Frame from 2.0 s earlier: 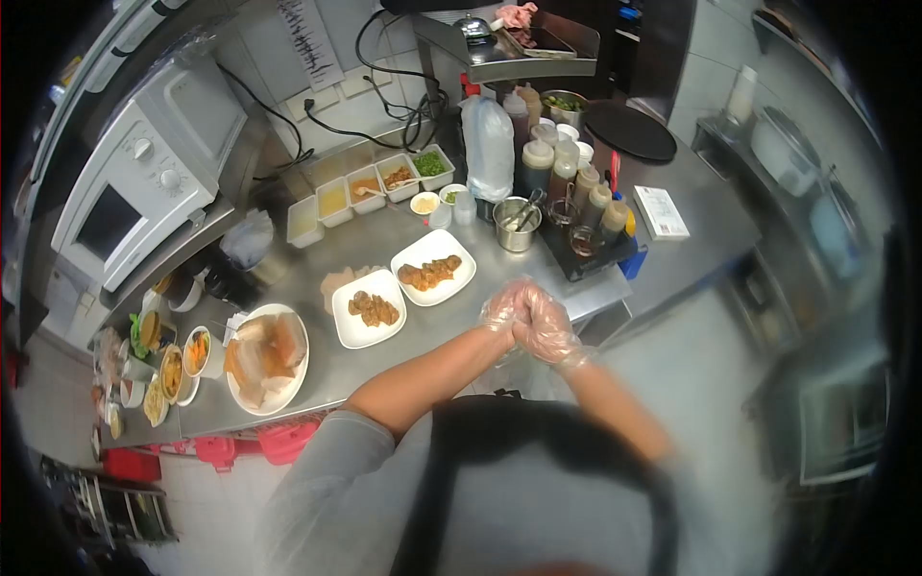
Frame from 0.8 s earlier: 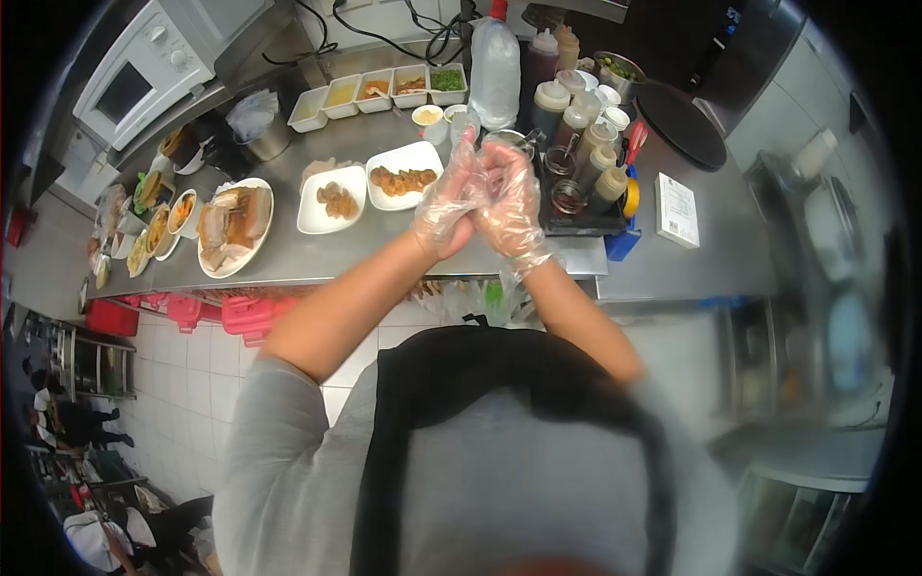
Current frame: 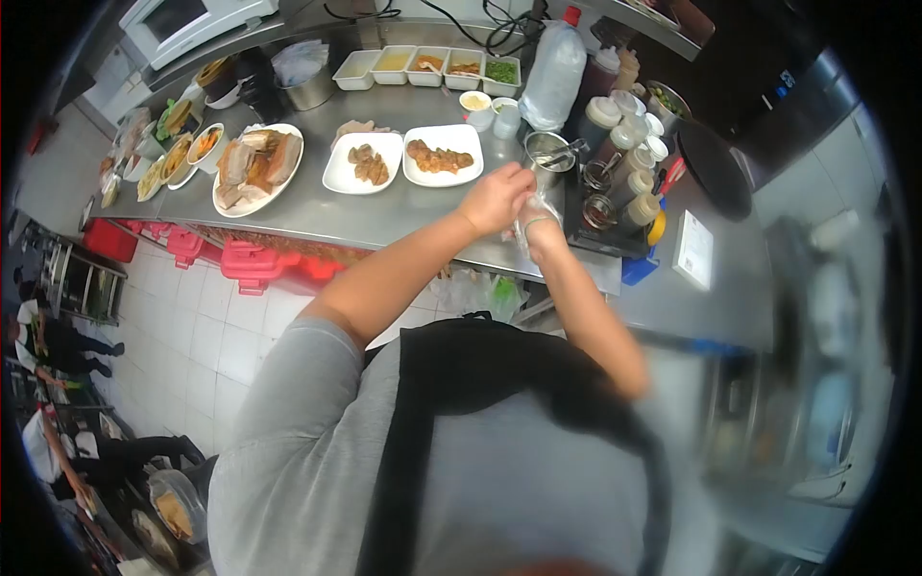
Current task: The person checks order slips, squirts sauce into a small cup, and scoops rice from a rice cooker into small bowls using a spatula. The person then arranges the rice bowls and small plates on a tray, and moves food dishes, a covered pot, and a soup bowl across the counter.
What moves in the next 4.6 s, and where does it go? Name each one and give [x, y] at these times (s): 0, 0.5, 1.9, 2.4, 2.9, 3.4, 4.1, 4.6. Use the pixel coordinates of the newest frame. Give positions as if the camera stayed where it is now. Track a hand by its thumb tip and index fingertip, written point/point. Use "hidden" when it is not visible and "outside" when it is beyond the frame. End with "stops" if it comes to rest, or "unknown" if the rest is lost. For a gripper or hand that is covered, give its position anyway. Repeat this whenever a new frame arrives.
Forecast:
strip of printed order slips: hidden hidden outside [199, 8] [80, 148] [60, 140] [71, 113] [74, 107]
clear plastic glove: [534, 223] [508, 145] hidden [350, 95] stops
left hand: [529, 199]/[530, 191] [438, 107]/[438, 106] outside [183, 15]/outside [71, 169]/[73, 142] unknown
right hand: [519, 192]/[508, 195] [576, 171]/[564, 151] outside unknown

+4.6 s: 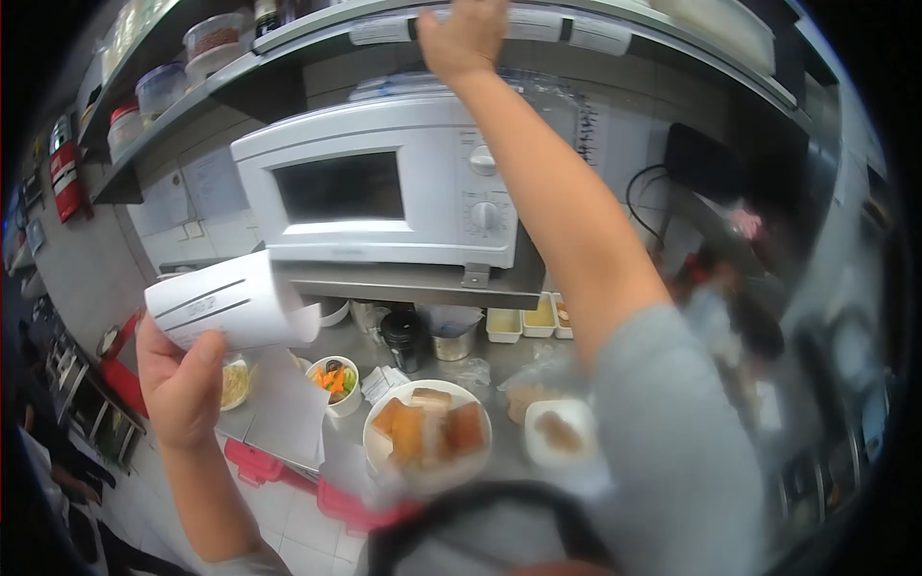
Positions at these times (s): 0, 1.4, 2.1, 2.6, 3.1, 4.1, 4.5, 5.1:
strip of printed order slips: [223, 305] [566, 259] [556, 257] [531, 257] [584, 215] [549, 155] [548, 192] [531, 192]
white order slip: [468, 22] [468, 22] [468, 22] [527, 34] [699, 68] stops
white order slip: [534, 24] [510, 30] [735, 79] [742, 95] stops
white order slip: hidden hidden hidden hidden hidden [606, 209] [533, 35] [540, 33]
left hand: [206, 341]/[201, 283] [564, 286]/[548, 234] [553, 279]/[545, 227] [528, 275]/[520, 229] [565, 190]/[572, 184] [517, 131]/[538, 130] [514, 165]/[538, 170] [516, 176]/[526, 175]
right hand: [442, 14]/outside [555, 44]/[550, 22] [723, 72]/[729, 66] [575, 35]/[572, 24] [720, 76]/[725, 71] [622, 197]/[617, 164] [555, 28]/[555, 16] [564, 89]/[559, 83]

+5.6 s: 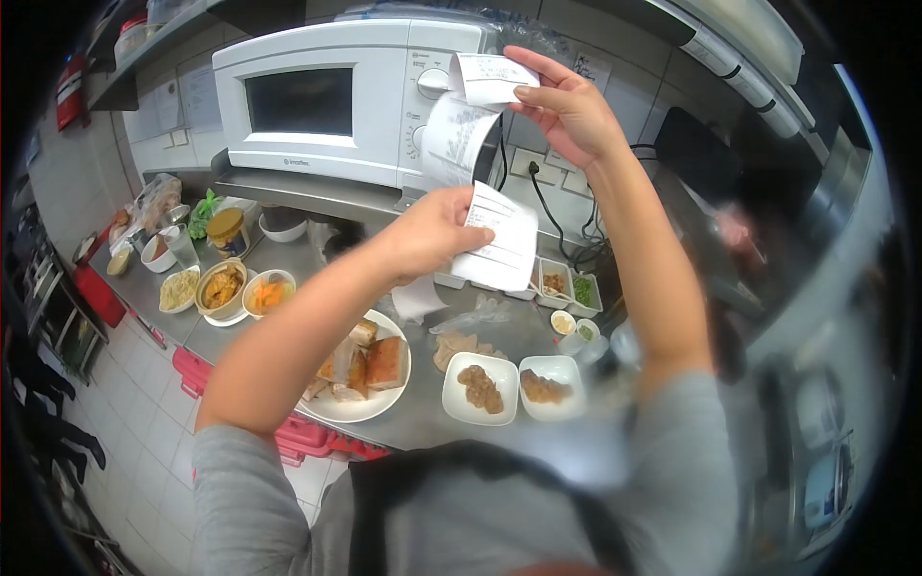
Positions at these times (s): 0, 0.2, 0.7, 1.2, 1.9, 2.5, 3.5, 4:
strip of printed order slips: [475, 180] [474, 151] [529, 149] [547, 214] [485, 141] [435, 117] [384, 150] [286, 296]
white order slip: hidden hidden hidden hidden [560, 165] [661, 37] [620, 9] hidden
left hand: [495, 234]/[511, 208] [482, 194]/[494, 156] [521, 121]/[533, 135] [551, 209]/[554, 204] [456, 113]/[522, 138] [488, 120]/[470, 94] [393, 182]/[383, 156] [280, 278]/[281, 259]
right hand: [519, 89]/[508, 54] [536, 112]/[524, 69] [573, 168]/[557, 111] [536, 138]/[508, 122] [589, 190]/[573, 134] [669, 44]/[677, 20] [402, 116]/[398, 89] [314, 331]/[277, 308]

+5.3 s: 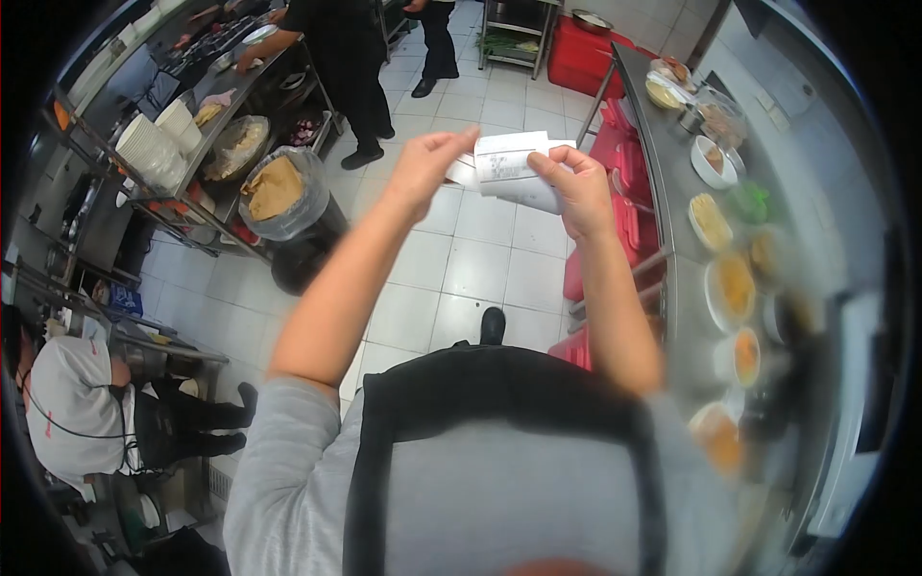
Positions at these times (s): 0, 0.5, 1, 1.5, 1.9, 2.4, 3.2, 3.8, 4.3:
strip of printed order slips: [511, 168] [509, 51] [447, 6] outside outside [327, 3] [274, 24] [246, 16] [228, 38]
bunch of folded order slips: hidden hidden hidden outside outside outside [285, 17] outside outside
left hand: [474, 141]/[476, 141] [499, 50]/[492, 53] [440, 6]/[439, 8] outside outside outside [272, 18]/[271, 22] [244, 14]/[239, 18] [225, 35]/[221, 40]
right hand: [535, 157]/[539, 163] [524, 49]/[526, 54] [458, 8]/[460, 9] outside outside outside [293, 13]/[288, 12] outside outside

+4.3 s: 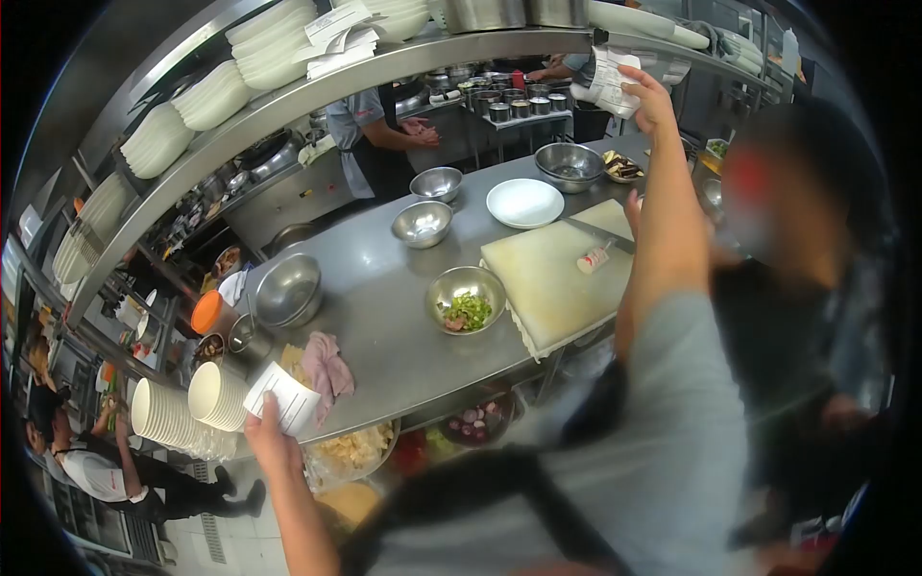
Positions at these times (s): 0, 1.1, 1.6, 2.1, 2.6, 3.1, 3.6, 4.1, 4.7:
strip of printed order slips: [282, 399] [266, 412] outside outside outside [141, 568] [72, 371] [64, 351] [63, 348]
left hand: [267, 395]/[267, 384] [237, 418]/[251, 406] outside outside outside [140, 571]/[136, 569] [117, 549]/[113, 544] [140, 560]/[142, 562] [133, 549]/[137, 552]
right hand: [623, 85]/[619, 67] [583, 54]/[597, 54] outside outside outside [137, 556]/[134, 557] [77, 379]/[78, 373] [66, 357]/[69, 352] [64, 351]/[67, 345]

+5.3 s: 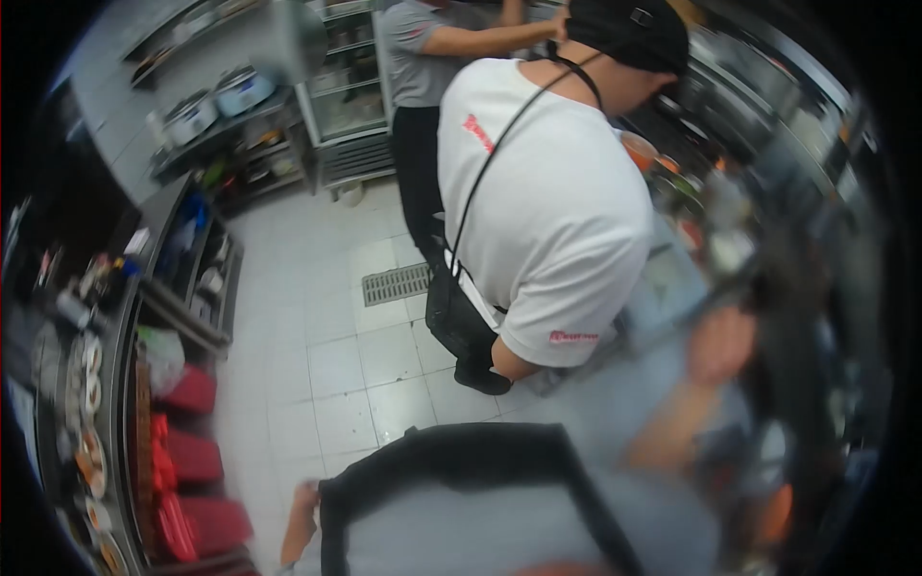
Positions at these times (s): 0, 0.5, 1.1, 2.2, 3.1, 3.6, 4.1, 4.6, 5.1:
squeeze bottle of dark red sauce: hidden hidden hidden [74, 296] [74, 296] [74, 296] [74, 296] [74, 295] [73, 239]
left hand: [326, 489]/[317, 487] [276, 519]/[271, 515] [221, 452]/[220, 455] [110, 352]/[106, 357] [107, 339]/[99, 347] stops
right hand: [731, 343]/[730, 332] [433, 428]/[434, 424] [324, 303]/[326, 299] [119, 238]/[118, 234] [104, 259]/[105, 259] [117, 261]/[115, 260] [66, 277]/[60, 273] [75, 293]/[69, 287] [67, 234]/[65, 229]

